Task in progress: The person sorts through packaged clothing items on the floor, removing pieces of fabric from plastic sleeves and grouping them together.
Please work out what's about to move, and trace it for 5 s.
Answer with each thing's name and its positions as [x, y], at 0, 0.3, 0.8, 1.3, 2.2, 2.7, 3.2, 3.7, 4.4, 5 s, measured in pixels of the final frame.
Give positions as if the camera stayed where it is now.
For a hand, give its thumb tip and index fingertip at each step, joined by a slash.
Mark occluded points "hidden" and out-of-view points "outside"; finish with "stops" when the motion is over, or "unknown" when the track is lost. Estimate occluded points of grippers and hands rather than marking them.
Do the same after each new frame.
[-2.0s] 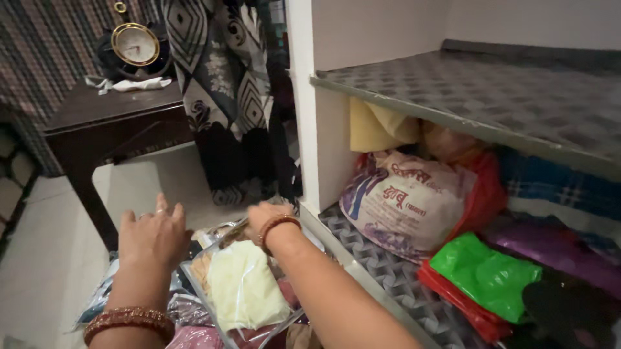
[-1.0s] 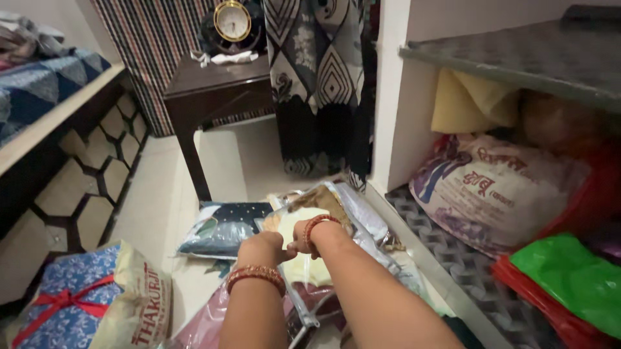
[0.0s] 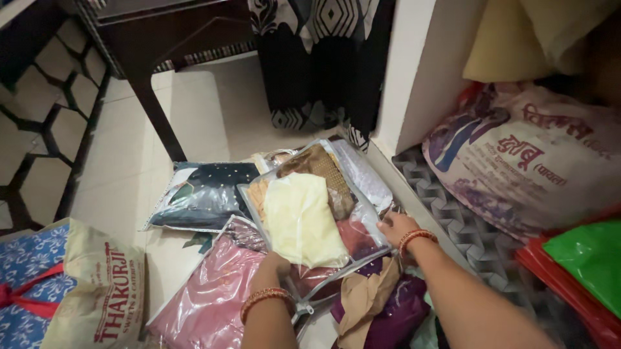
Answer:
clear zip bag with pale yellow, brown and red clothes: [312, 221] [309, 219] [277, 182] [187, 191] [184, 237] [153, 206] [191, 221] stops
tan cloth piece: [367, 299] [367, 299] [367, 299] [367, 299] [367, 299] [367, 299] [367, 299] [353, 307] [306, 235] [308, 241]
magenta cloth piece: [403, 310] [403, 310] [403, 310] [403, 310] [403, 310] [403, 310] [403, 310] [390, 318] [384, 279] [415, 302]
left hand: [289, 254]/[282, 254] [278, 243]/[286, 253] [209, 161]/[211, 169] [122, 198]/[106, 210] [255, 258]/[219, 228] [144, 227]/[136, 216] [267, 181]/[250, 169] [367, 273]/[356, 265] [293, 217]/[305, 212] [296, 223]/[307, 214]
right hand: [379, 226]/[384, 219] [359, 227]/[377, 219] [315, 152]/[315, 152] [262, 175]/[277, 166] [309, 248]/[310, 251] [302, 240]/[303, 243] [336, 219]/[339, 221] [395, 293]/[403, 270] [408, 230]/[402, 224] [420, 219]/[429, 220]

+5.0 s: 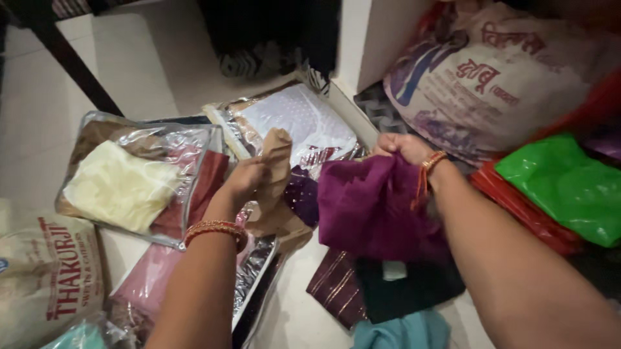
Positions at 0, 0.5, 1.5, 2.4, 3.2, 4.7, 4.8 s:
tan cloth piece: [275, 184] [301, 156] [318, 211] stops
maroon cloth with gold stripes: [337, 286] [337, 286] [347, 290] [292, 187] [289, 213] [307, 135] [325, 121]
left hand: [262, 170]/[273, 161] [296, 147]/[306, 139] [354, 267]/[336, 250] [283, 175]/[287, 172] [269, 194]/[253, 184] [272, 179]/[262, 172] [292, 182]/[277, 169]
right hand: [385, 150]/[394, 150] [362, 137]/[355, 130] [383, 259]/[362, 248] [326, 151]/[313, 171] [310, 207]/[305, 192] [327, 147]/[330, 141] [341, 134]/[344, 130]

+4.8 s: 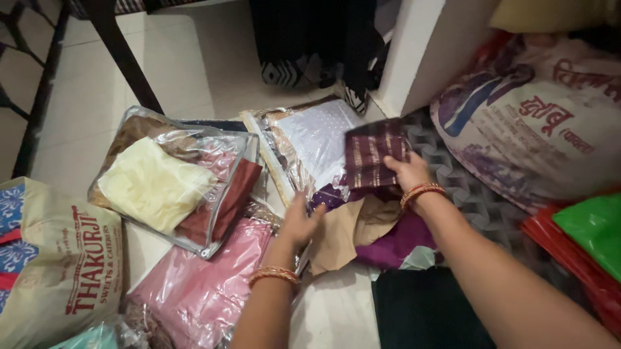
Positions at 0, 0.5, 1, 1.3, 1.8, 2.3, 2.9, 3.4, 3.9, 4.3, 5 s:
tan cloth piece: [347, 231] [347, 231] [352, 232] [344, 223] [331, 195] [377, 197] [367, 162] [359, 197] [402, 233] stops
magenta cloth piece: [398, 240] [398, 240] [404, 261] [412, 247] [395, 256] [401, 240] [353, 198] [335, 237] [384, 289] stops
purple dotted cloth piece: [330, 197] [330, 197] [316, 199] [322, 189] [302, 170] [386, 182] [389, 184] [393, 186] [400, 211] [409, 240] [409, 240]
maroon cloth with gold stripes: [376, 155] [365, 150] [374, 157] stops
mint green cloth piece: [419, 259] [419, 259] [419, 259] [419, 259] [419, 259] [419, 259] [407, 276] [416, 211] [435, 230] [459, 291] [459, 291]
dark green cloth piece: [427, 308] [427, 308] [427, 308] [427, 308] [427, 308] [427, 308] [438, 331] [432, 247] [448, 282] [436, 289] [311, 203]
left hand: [321, 206]/[306, 189] [348, 238]/[339, 227] [312, 208]/[302, 191] [311, 194]/[298, 179] [297, 178]/[282, 165] [395, 224]/[375, 185] [327, 193]/[305, 178] [391, 212]/[389, 194] [376, 277]/[402, 262] [388, 237]/[389, 232] [267, 172]/[275, 173]
right hand: [382, 163]/[385, 158] [394, 151]/[395, 155] [411, 249]/[413, 214] [407, 226]/[400, 209] [408, 230]/[406, 216] [403, 231]/[392, 210] [422, 293]/[406, 266] [424, 223]/[411, 212] [423, 190]/[427, 188] [414, 175]/[417, 192] [344, 209]/[342, 200]

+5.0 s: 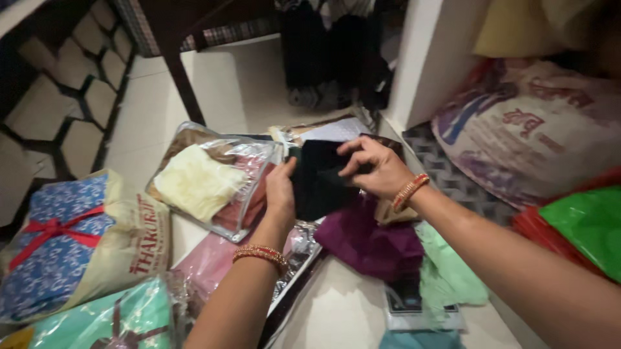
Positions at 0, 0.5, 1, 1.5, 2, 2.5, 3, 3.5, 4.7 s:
dark green cloth piece: [325, 179] [301, 227] [299, 231] [307, 228] [321, 216] [328, 206] [327, 204] [347, 169] [321, 84]
left hand: [292, 160]/[297, 163] [241, 235]/[241, 229] [316, 226]/[305, 211] [305, 199]/[302, 183] [364, 203]/[342, 151] [335, 153]/[334, 174] [334, 138]/[336, 138] [311, 155]/[304, 149] [207, 61]/[212, 35]
right hand: [349, 185]/[347, 177] [365, 252]/[356, 250] [341, 216]/[351, 211] [328, 192]/[322, 183] [370, 131]/[371, 148] [384, 111]/[373, 119] [341, 140]/[340, 104] [385, 61]/[387, 55] [422, 28]/[412, 21]

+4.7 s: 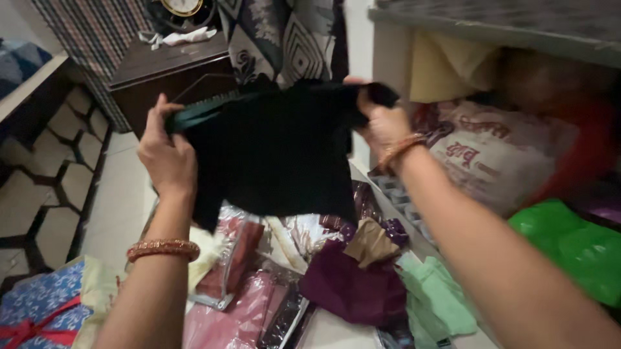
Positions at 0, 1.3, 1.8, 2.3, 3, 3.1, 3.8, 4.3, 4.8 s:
dark green cloth piece: [274, 150] [261, 251] [263, 248] [267, 265] [259, 283] [258, 283] [262, 285] [254, 283] [260, 287]
left hand: [171, 137]/[175, 114] [329, 293]/[330, 284] [326, 286]/[309, 286] [327, 309]/[324, 316] [271, 253]/[267, 254] [277, 256]/[268, 258] [281, 249]/[286, 249] [260, 241]/[259, 228] [273, 244]/[269, 240]
right hand: [358, 94]/[350, 88] [337, 273]/[341, 257] [348, 252]/[357, 256] [340, 245]/[348, 228] [305, 284]/[289, 258] [298, 280]/[291, 256] [298, 249]/[297, 241] [283, 250]/[295, 239] [293, 232]/[310, 243]

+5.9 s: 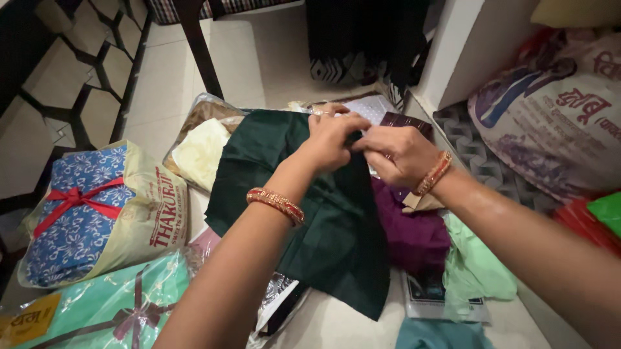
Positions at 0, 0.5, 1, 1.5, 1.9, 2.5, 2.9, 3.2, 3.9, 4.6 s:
dark green cloth piece: [306, 211] [311, 219] [328, 239] [343, 224] [329, 208] [330, 183] [314, 160] [351, 47] [346, 153] [339, 172]
left hand: [346, 146]/[371, 114] [332, 164]/[343, 149] [326, 169]/[340, 165] [321, 175]/[313, 159] [338, 113]/[310, 134] [326, 126]/[299, 119] [285, 83]/[252, 74] [253, 47]/[227, 44] [258, 119]/[272, 98] [283, 148]/[272, 130]
right hand: [366, 151]/[356, 146] [358, 170]/[352, 151] [393, 204]/[381, 209] [414, 163]/[404, 147] [370, 137]/[363, 123] [372, 105]/[345, 104] [376, 97]/[375, 85] outside [416, 81]/[410, 58] [378, 145]/[370, 142]

